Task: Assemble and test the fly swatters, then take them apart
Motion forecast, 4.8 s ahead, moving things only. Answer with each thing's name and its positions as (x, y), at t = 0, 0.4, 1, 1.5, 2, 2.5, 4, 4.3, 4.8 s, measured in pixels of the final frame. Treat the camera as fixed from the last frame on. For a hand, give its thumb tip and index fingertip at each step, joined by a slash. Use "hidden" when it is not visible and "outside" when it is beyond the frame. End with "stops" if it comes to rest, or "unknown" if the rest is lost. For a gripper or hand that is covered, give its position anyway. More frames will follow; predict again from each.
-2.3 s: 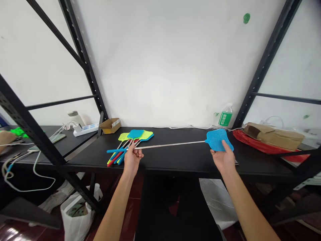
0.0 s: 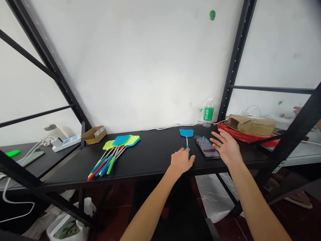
green telescopic fly swatter: (116, 153) (116, 153) (111, 151) (163, 145) (174, 155) (172, 158) (176, 153) (177, 151) (175, 151)
left hand: (194, 156)/(190, 150) (126, 161)/(126, 157) (103, 162)/(101, 165) (145, 166)/(144, 169) (160, 171)/(160, 173) (159, 171)/(159, 182) (153, 171)/(149, 185) (147, 168)/(146, 177) (140, 166)/(143, 164)
right hand: (219, 133)/(217, 129) (198, 151)/(209, 141) (206, 146)/(222, 136) (176, 150)/(172, 148) (173, 152)/(169, 155) (171, 154)/(169, 158) (183, 144)/(182, 148) (188, 141)/(188, 145) (191, 140)/(190, 143)

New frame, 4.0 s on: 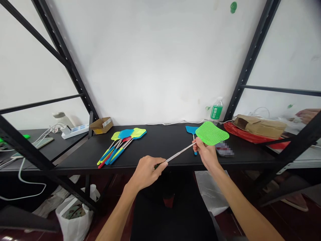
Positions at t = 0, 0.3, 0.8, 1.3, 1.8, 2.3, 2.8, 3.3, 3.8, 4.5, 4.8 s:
green telescopic fly swatter: (188, 147) (188, 146) (186, 145) (185, 147) (181, 147) (179, 144) (177, 147) (175, 147) (174, 145) (174, 144) (176, 143)
blue telescopic fly swatter: (118, 145) (118, 145) (118, 145) (118, 145) (118, 145) (118, 145) (118, 145) (118, 145) (118, 145) (118, 145) (187, 147)
left hand: (167, 162)/(162, 174) (160, 159)/(158, 167) (153, 157)/(154, 156) (155, 155)/(157, 156) (144, 152)/(147, 152) (154, 150)/(156, 148) (146, 149)/(149, 150) (145, 151)/(147, 149) (140, 147)/(142, 148) (141, 148)/(140, 149) (143, 148)/(142, 148)
right hand: (196, 139)/(193, 143) (201, 136)/(199, 140) (204, 135)/(202, 139) (189, 141)/(183, 146) (193, 140)/(188, 144) (197, 140)/(191, 143) (193, 142)/(187, 145) (194, 142)/(190, 144) (205, 138)/(202, 140) (207, 139)/(206, 138) (209, 139)/(209, 138)

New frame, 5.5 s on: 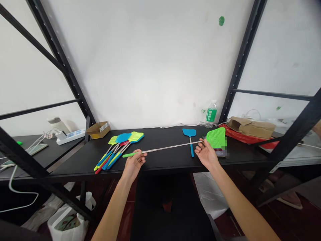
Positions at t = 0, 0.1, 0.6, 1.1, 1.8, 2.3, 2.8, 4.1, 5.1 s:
green telescopic fly swatter: (175, 146) (175, 146) (176, 147) (176, 146) (177, 148) (176, 149) (173, 148) (175, 149) (183, 153)
left hand: (142, 152)/(141, 151) (142, 152)/(141, 151) (142, 153)/(143, 151) (143, 154)/(143, 151) (144, 152)/(146, 157) (144, 153)/(145, 160) (141, 152)/(140, 161) (130, 146)/(128, 158) (124, 167)/(126, 170)
right hand: (204, 140)/(201, 140) (202, 140)/(199, 140) (203, 139)/(196, 142) (205, 139)/(197, 142) (206, 139)/(198, 139) (206, 139)/(198, 139) (205, 139)/(198, 139) (226, 143)/(224, 142) unknown

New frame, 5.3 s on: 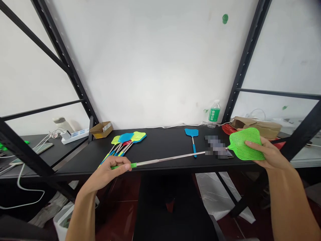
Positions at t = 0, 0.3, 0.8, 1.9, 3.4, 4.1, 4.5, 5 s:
green telescopic fly swatter: (187, 155) (184, 156) (175, 137) (183, 140) stops
blue telescopic fly swatter: (118, 148) (118, 148) (118, 148) (121, 146) (185, 149) (189, 146) (186, 143) (186, 144)
left hand: (128, 167)/(129, 171) (163, 162)/(162, 171) (169, 147)/(171, 145) (121, 152)/(118, 150) (171, 161)/(173, 157) (159, 159)/(159, 158) (144, 154)/(146, 153) (143, 153)/(145, 150)
right hand: (245, 142)/(244, 136) (206, 146)/(199, 136) (244, 129)/(240, 126) (227, 132)/(223, 131) (184, 146)/(183, 150) (205, 136)/(207, 141) (212, 134)/(213, 138) (211, 134)/(207, 139)

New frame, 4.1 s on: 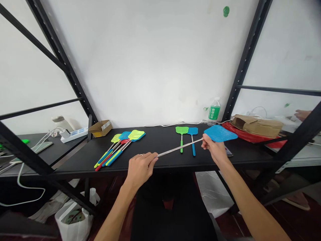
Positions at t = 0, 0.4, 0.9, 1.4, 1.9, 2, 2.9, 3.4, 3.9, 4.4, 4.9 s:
blue telescopic fly swatter: (187, 145) (183, 142) (183, 143) (179, 145) (178, 139) (178, 142) (176, 147) stops
left hand: (156, 158)/(157, 157) (141, 153)/(144, 152) (140, 152)/(143, 149) (140, 152)/(143, 150) (146, 151)/(150, 149) (145, 150)/(150, 149) (142, 150)/(145, 149) (142, 151)/(142, 150) (143, 152)/(142, 149) (142, 152)/(142, 148) (141, 151)/(141, 154)
right hand: (203, 134)/(205, 140) (210, 132)/(212, 137) (209, 133)/(205, 137) (201, 136)/(196, 140) (204, 136)/(200, 139) (201, 137)/(198, 140) (195, 141)/(192, 144) (196, 141)/(194, 143) stops

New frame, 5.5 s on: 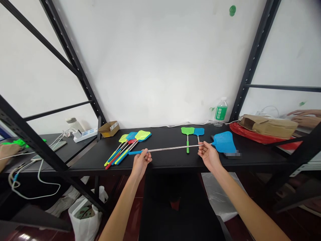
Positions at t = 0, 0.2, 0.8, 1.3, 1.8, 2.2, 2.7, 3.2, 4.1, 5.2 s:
blue telescopic fly swatter: (183, 147) (183, 147) (182, 148) (182, 147) (183, 148) (184, 147) (184, 144) (184, 146) (179, 136) (185, 138)
left hand: (148, 149)/(147, 156) (148, 149)/(147, 155) (147, 149)/(145, 161) (148, 150)/(147, 158) (148, 151)/(147, 156) (149, 152)/(147, 154) (146, 152)/(145, 152) (140, 151)/(140, 151) (175, 143)/(175, 139) (130, 150)/(130, 148)
right hand: (203, 141)/(201, 143) (203, 142)/(201, 143) (203, 142)/(201, 144) (203, 142)/(201, 143) (203, 142)/(201, 143) (203, 142)/(201, 143) (223, 135)/(221, 140) (235, 135)/(236, 134) (214, 137)/(213, 133) (210, 138)/(207, 136)

